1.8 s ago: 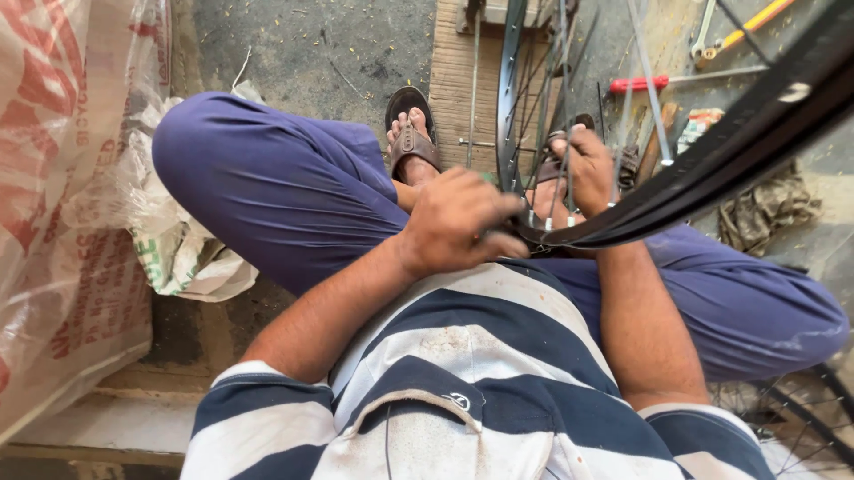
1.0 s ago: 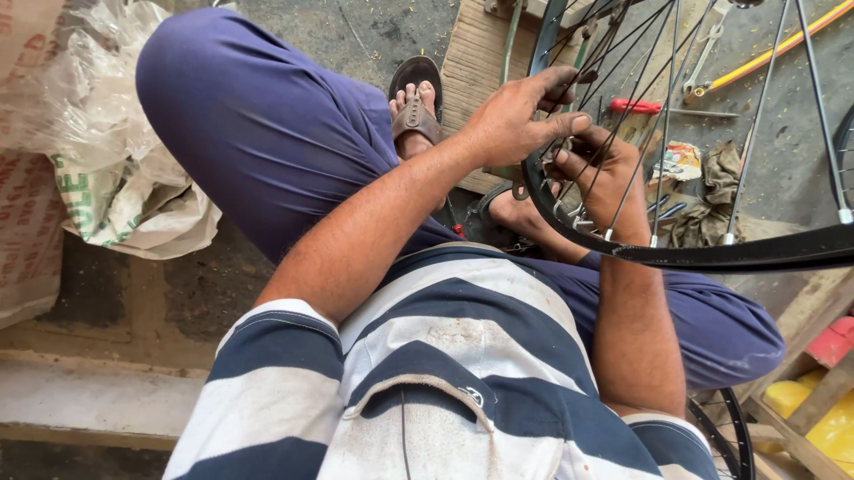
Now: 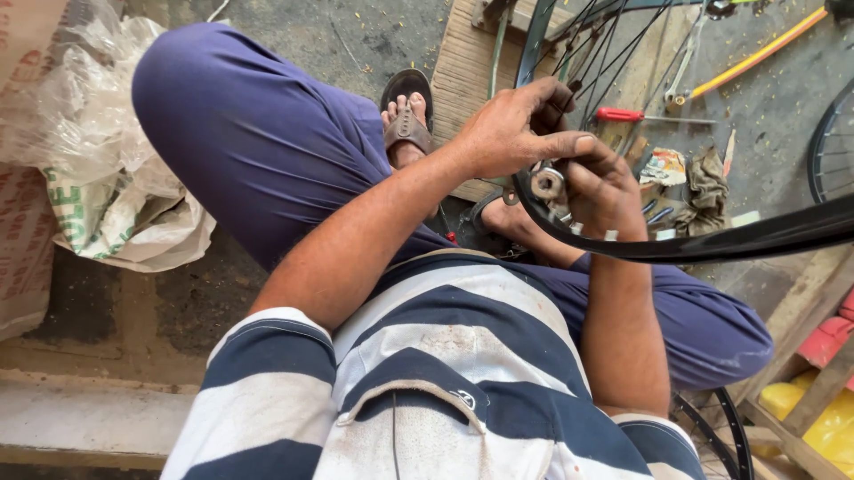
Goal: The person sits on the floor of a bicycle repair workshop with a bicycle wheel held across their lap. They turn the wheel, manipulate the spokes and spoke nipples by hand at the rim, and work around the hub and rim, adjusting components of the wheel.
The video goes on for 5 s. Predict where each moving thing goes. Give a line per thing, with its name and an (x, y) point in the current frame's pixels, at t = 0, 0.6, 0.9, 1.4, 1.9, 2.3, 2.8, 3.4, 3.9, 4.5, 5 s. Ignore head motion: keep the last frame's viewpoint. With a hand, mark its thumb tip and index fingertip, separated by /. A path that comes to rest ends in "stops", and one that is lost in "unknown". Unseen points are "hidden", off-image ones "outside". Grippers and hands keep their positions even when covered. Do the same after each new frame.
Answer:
black spoked bicycle wheel: (674, 117) (670, 125) (668, 126) (670, 127) (674, 120) (674, 120) (670, 128) (667, 117) (665, 79) (638, 142) (644, 152)
small round metal spoke wrench: (546, 184) (536, 162) (547, 153) (540, 162) (542, 158) (542, 167) (536, 152) (539, 149) (542, 154) (545, 159) (536, 154)
left hand: (588, 145)/(566, 100) (572, 124)/(559, 90) (554, 122)/(557, 107) (553, 152)/(567, 133) (550, 171)/(541, 135) (545, 111)/(545, 83) (549, 126)/(550, 110) (536, 151)/(532, 122) (569, 148)/(569, 127) (493, 220)/(506, 194) (498, 223)/(513, 196)
right hand: (569, 176)/(562, 149) (526, 174)/(531, 144) (551, 159)/(552, 135) (538, 171)/(551, 152) (561, 169)/(560, 155) (555, 161)/(553, 151) (537, 161)/(543, 140) (548, 149)/(550, 132) (523, 125)/(531, 105) (549, 159)/(549, 148) (531, 164)/(530, 154)

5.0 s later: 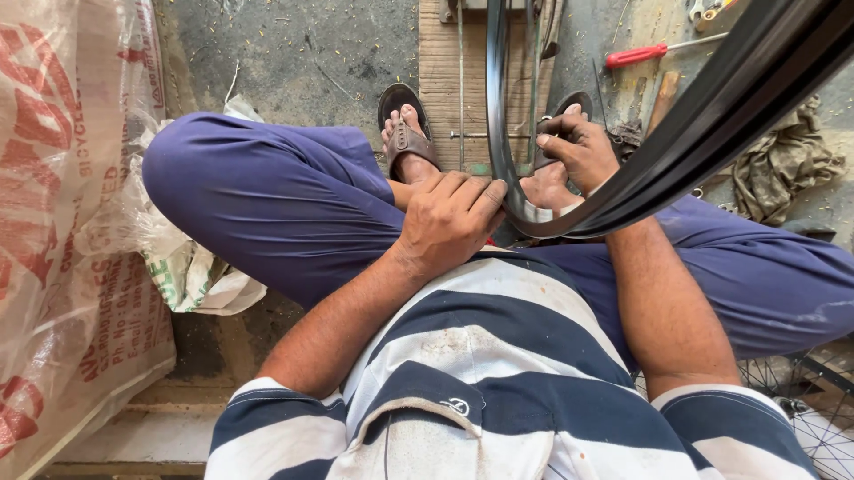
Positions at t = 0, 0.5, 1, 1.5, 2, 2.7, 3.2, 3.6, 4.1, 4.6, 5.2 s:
black spoked bicycle wheel: (634, 100) (639, 98) (638, 82) (655, 78) (659, 80) (657, 81) (654, 83) (665, 71) (669, 71) (667, 76) (666, 79)
small round metal spoke wrench: (544, 127) (549, 128) (540, 121) (535, 130) (529, 130) (528, 128) (542, 161) (533, 150) (532, 127) (530, 130) (544, 155)
left hand: (499, 213)/(502, 183) (499, 204)/(503, 178) (523, 83)/(505, 52) (558, 92)/(528, 31) (560, 93)/(532, 29) (562, 91)/(532, 25) (568, 102)/(536, 12) (553, 84)/(535, 16) (554, 86)/(531, 21) (559, 91)/(536, 24) (567, 115)/(551, 38)
right hand: (541, 139)/(540, 129) (544, 123)/(548, 136) (544, 129)/(539, 99) (534, 135)/(533, 117) (530, 133)/(534, 106) (514, 129)/(524, 117) (540, 175)/(532, 143) (539, 153)/(528, 133) (536, 131)/(531, 113) (515, 137)/(518, 117) (535, 167)/(539, 135)

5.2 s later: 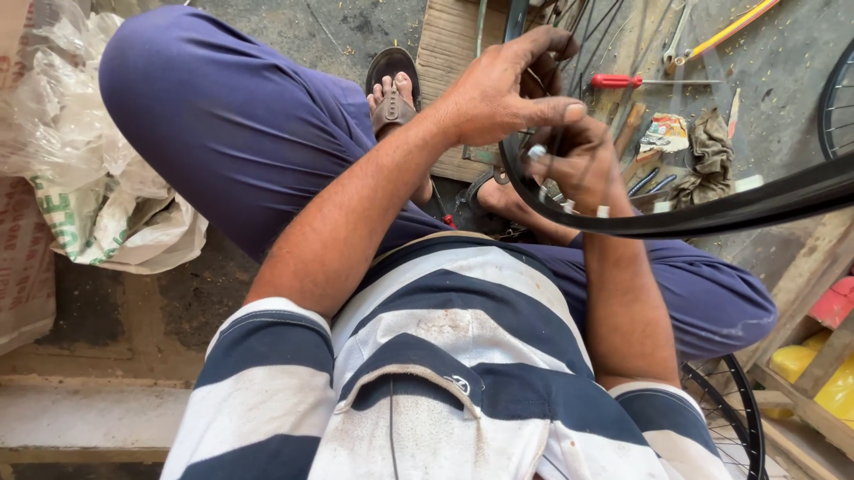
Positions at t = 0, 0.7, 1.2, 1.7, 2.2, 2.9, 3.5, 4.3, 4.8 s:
black spoked bicycle wheel: (667, 107) (664, 103) (667, 102) (669, 99) (675, 96) (665, 98) (662, 94) (677, 66) outside
small round metal spoke wrench: (536, 155) (531, 134) (532, 135) (530, 133) (538, 165) (514, 125) (529, 117) (525, 129) hidden
left hand: (580, 119)/(571, 42) (578, 93)/(555, 0) (580, 97)/(558, 6) (577, 100)/(556, 4) (585, 108)/(553, 17) (562, 102)/(545, 10) (531, 74)/(539, 55) (521, 136)/(527, 109) (496, 117)/(502, 77)
right hand: (527, 165)/(535, 135) (535, 136)/(533, 116) (534, 145)/(537, 119) (510, 157)/(531, 128) (504, 199)/(525, 157) (506, 131)/(520, 104) (532, 119)/(530, 95) (525, 133)/(536, 108) (495, 191)/(500, 163)

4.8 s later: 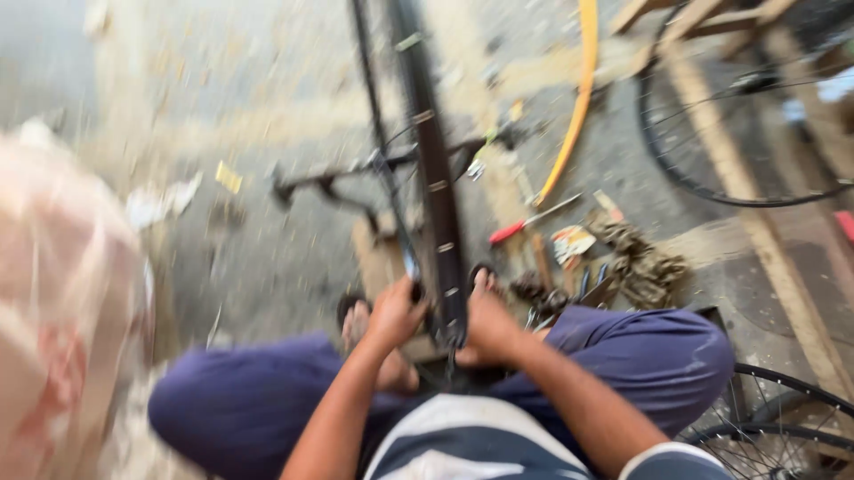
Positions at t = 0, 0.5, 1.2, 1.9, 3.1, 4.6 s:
black spoked bicycle wheel: (420, 160) (386, 155) (395, 157) (389, 159) (501, 255) (505, 254)
left hand: (431, 299)/(420, 273) (423, 313)/(425, 298) (428, 321)/(431, 298) (433, 305)/(422, 285) (445, 363)/(438, 337) (452, 364)/(442, 339)
right hand: (454, 350)/(447, 328) (434, 353)/(442, 339) (451, 329)/(438, 313) (429, 280)/(426, 259) (473, 274)/(475, 255) (464, 287)/(462, 268)

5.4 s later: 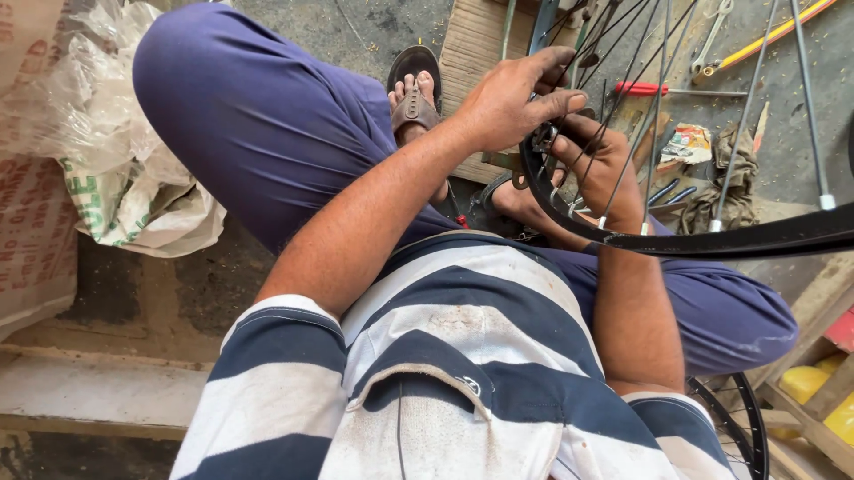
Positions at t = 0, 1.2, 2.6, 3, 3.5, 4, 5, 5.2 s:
black spoked bicycle wheel: (681, 117) (688, 119) (688, 107) (666, 82) (751, 126) (663, 135) stops
small round metal spoke wrench: (546, 136) (549, 150) (544, 145) (532, 120) (556, 106) (582, 114) stops
left hand: (579, 101)/(570, 48) (573, 89)/(575, 76) (541, 161)/(543, 134) (522, 135)/(513, 111) (639, 259)/(628, 211) (503, 205)/(511, 178) (509, 204)/(520, 180) (509, 203)/(521, 179)
right hand: (552, 144)/(548, 126) (549, 151)/(544, 127) (568, 157)/(565, 140) (532, 123)/(533, 104) (560, 102)/(570, 87) (588, 112)/(599, 99) (584, 112)/(603, 103) (585, 114)/(603, 106)

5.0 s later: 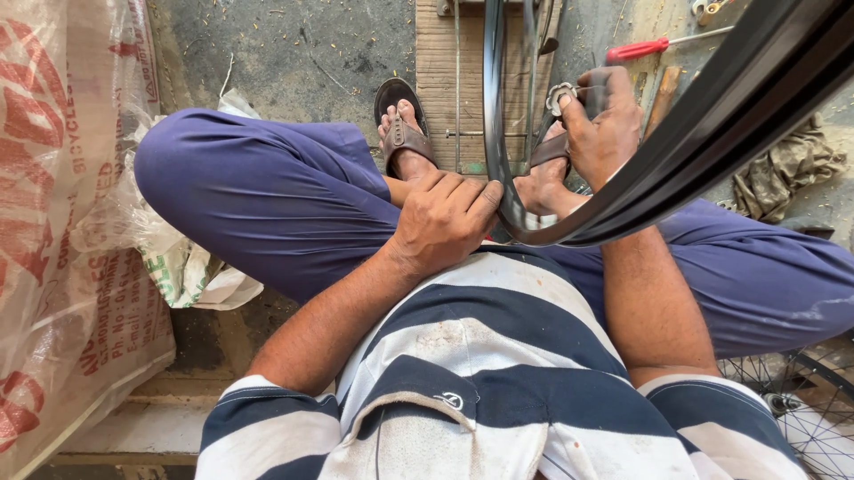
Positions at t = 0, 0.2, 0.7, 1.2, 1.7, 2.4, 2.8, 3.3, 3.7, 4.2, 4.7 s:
black spoked bicycle wheel: (634, 104) (634, 104) (635, 104) (638, 108) (648, 99) (669, 58) (669, 56) (672, 46) (664, 39) (633, 89) (628, 106)
small round metal spoke wrench: (562, 99) (562, 98) (562, 100) (563, 99) (527, 114) (526, 115) (529, 125) (544, 146) (522, 122) (548, 108) (553, 105)
left hand: (492, 208)/(495, 183) (492, 207)/(495, 182) (496, 210)/(498, 182) (504, 224)/(501, 197) (487, 138)/(484, 125) (529, 85)/(533, 62) (535, 111)/(546, 85) (542, 148)/(524, 113) (528, 108)/(514, 83) (570, 243)/(556, 201) (494, 216)/(495, 185)
right hand: (565, 95)/(584, 81) (566, 97)/(584, 84) (566, 97)/(583, 84) (566, 97)/(583, 81) (534, 116)/(534, 94) (525, 114)/(530, 92) (525, 132)/(536, 120) (552, 151)/(558, 139) (523, 117)/(514, 104) (556, 107)/(554, 91) (564, 105)/(564, 86)

